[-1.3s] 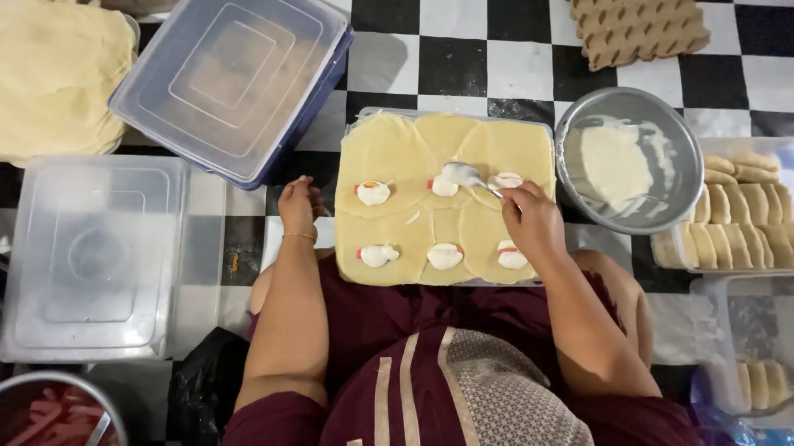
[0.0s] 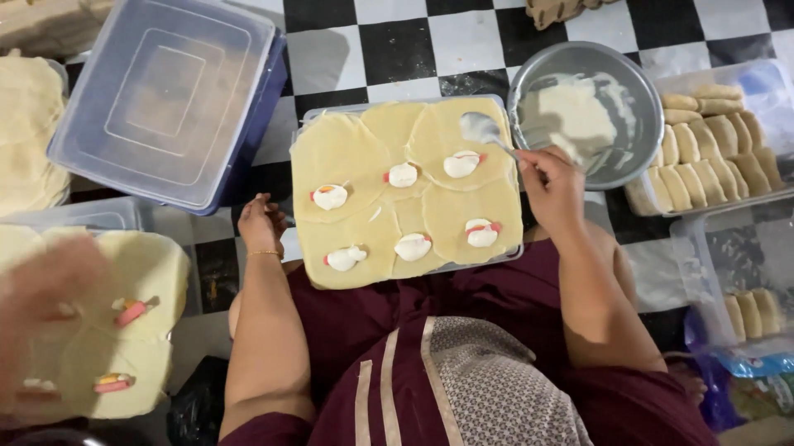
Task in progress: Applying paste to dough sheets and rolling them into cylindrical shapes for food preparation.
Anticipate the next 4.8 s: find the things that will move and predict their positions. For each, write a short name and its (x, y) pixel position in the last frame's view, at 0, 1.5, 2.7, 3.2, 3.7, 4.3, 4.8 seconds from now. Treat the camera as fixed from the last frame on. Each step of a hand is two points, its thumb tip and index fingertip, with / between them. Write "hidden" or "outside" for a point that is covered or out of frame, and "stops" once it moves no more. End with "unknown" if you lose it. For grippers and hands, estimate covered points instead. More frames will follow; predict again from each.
metal spoon: (501, 142) (550, 204) (558, 145) stops
filled dough wrapper: (333, 176) (333, 176) (348, 169) (348, 174) (338, 171) (344, 169) (353, 168)
left hand: (257, 196)/(265, 197) (256, 200)/(263, 202) (313, 215)/(307, 210) (308, 188)/(308, 190) (299, 170)/(288, 164) (291, 170)/(285, 171) (358, 192)/(354, 170)
right hand: (523, 165)/(516, 156) (573, 225)/(568, 222) (360, 197)/(362, 196) (359, 162)/(362, 163) (320, 175)/(311, 169) (377, 158)/(370, 152) (380, 166)/(382, 171)

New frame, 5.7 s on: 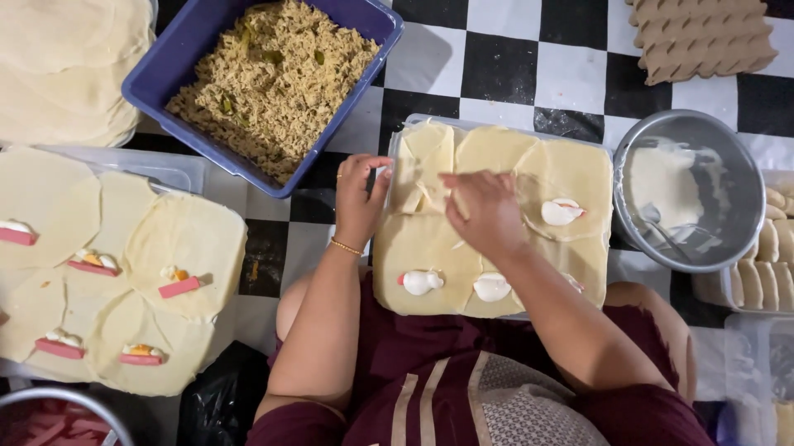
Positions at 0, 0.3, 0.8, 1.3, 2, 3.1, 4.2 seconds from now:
filled dough wrapper: (422, 186) (427, 180) (428, 178) (423, 191) (427, 161) (437, 114) (580, 256)
left hand: (390, 173)/(390, 164) (434, 214)/(435, 192) (426, 222)/(427, 186) (410, 207)/(409, 191) (413, 161)/(408, 156) (417, 127)/(422, 106) (542, 284)/(583, 233)
right hand: (447, 196)/(453, 194) (439, 159)/(457, 159) (451, 160)/(459, 155) (420, 218)/(426, 192) (448, 170)/(448, 160) (455, 124)/(454, 99) (568, 281)/(586, 244)

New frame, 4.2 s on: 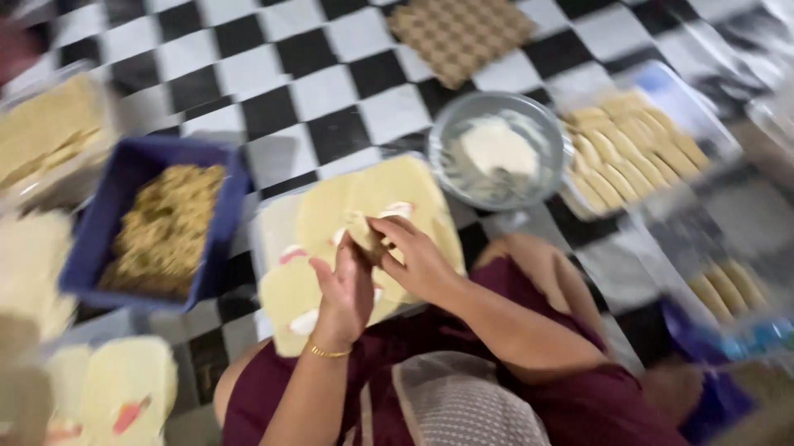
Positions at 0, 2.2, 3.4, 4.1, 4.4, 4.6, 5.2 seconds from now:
filled dough wrapper: (399, 198) (399, 198) (389, 214) (387, 216) (380, 221) (377, 213) (399, 213)
left hand: (308, 263)/(359, 217) (220, 413)/(252, 389) (374, 249)/(370, 251) (360, 228)/(359, 233) (359, 226)/(357, 228) (345, 223)/(340, 225) (360, 206)/(357, 210)

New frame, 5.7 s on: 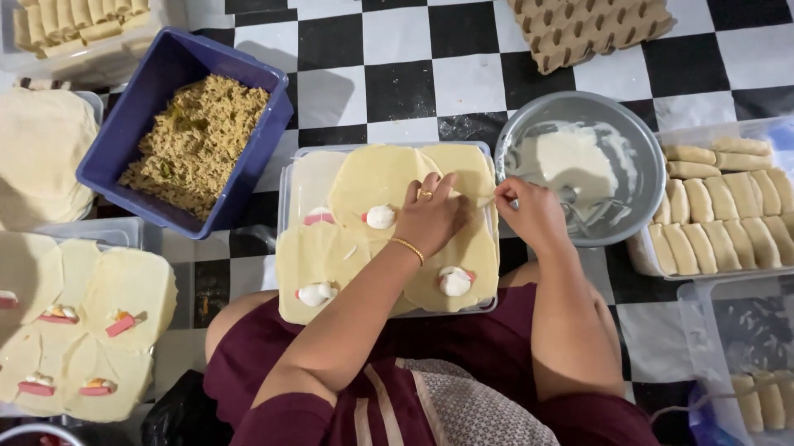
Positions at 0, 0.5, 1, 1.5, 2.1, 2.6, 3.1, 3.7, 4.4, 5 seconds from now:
filled dough wrapper: (468, 191) (442, 189) (443, 188) (441, 181) (442, 152) (443, 154) (444, 151) (452, 178) (437, 238) (703, 179)
left hand: (465, 216)/(462, 202) (428, 205)/(429, 188) (434, 204)/(432, 196) (424, 179)/(419, 168) (427, 158)/(431, 152) (428, 174)/(427, 159) (430, 149)/(429, 142) (435, 156)/(461, 155) (375, 206)/(445, 203) (481, 317)/(494, 311)
right hand: (498, 203)/(500, 198) (458, 209)/(457, 199) (455, 209)/(452, 194) (455, 185)/(455, 176) (460, 157)/(452, 152) (463, 173)/(454, 154) (469, 147)/(466, 139) (459, 158)/(462, 136) (448, 284)/(452, 222) (686, 190)/(685, 183)

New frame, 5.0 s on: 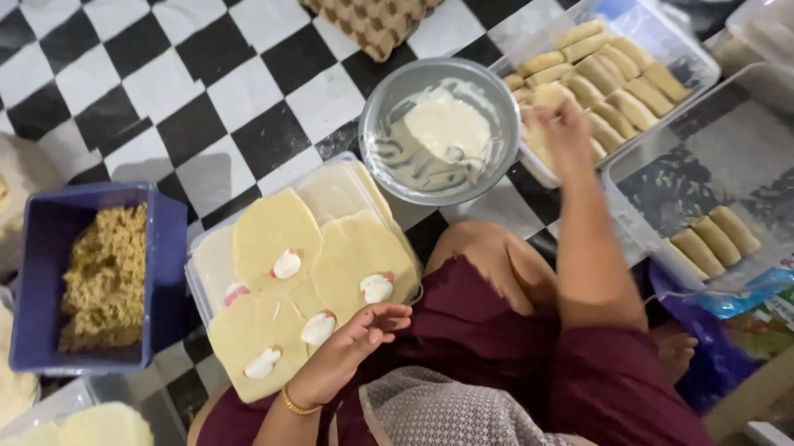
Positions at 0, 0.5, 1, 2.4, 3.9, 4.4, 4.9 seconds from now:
filled dough wrapper: (279, 245) (279, 245) (315, 245) (304, 240) (310, 234) (308, 238) (304, 221)
left hand: (382, 331)/(406, 314) (286, 336)/(298, 313) (296, 289)/(294, 291) (255, 281)/(258, 280) (283, 272)/(280, 261) (267, 272)/(270, 268) (268, 240)/(263, 237)
right hand: (538, 119)/(534, 112) (537, 118)/(537, 115) (337, 242)/(330, 236) (274, 277)/(273, 275) (300, 258)/(292, 253) (303, 263)/(297, 245) (286, 233)/(284, 229)

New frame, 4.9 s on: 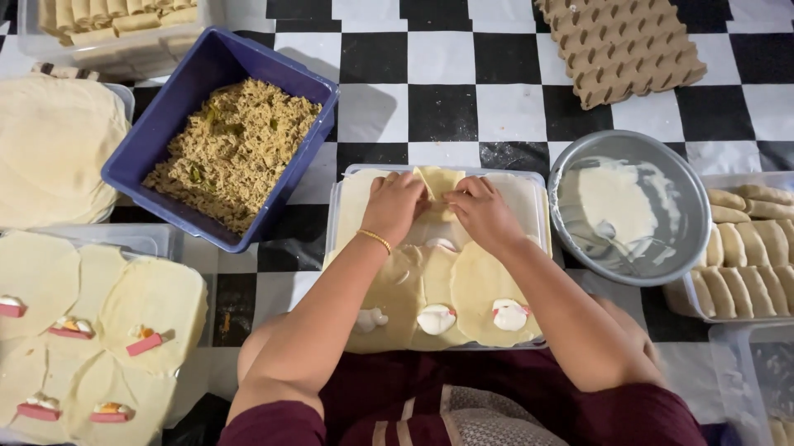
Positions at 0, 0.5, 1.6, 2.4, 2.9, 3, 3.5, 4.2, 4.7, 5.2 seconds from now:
filled dough wrapper: (437, 199) (434, 183) (442, 186) (472, 235) (511, 292) (531, 314) (604, 335) (696, 211) hidden hidden
left hand: (426, 205)/(421, 198) (421, 184)/(422, 185) (425, 176)/(424, 174) (415, 210)/(483, 207) (440, 271)/(527, 255) (454, 284)/(533, 257) (525, 318)/(582, 327) (438, 370)/(421, 337) (463, 352)/(438, 317) (463, 346)/(443, 309)
right hand: (449, 209)/(450, 204) (450, 191)/(445, 187) (463, 182)/(461, 179) (501, 269)/(497, 200) (520, 383)/(543, 278) (522, 387)/(533, 287) (612, 353)/(589, 315) (685, 218)/(694, 213) (626, 257)/(653, 233) (584, 238)/(604, 213)

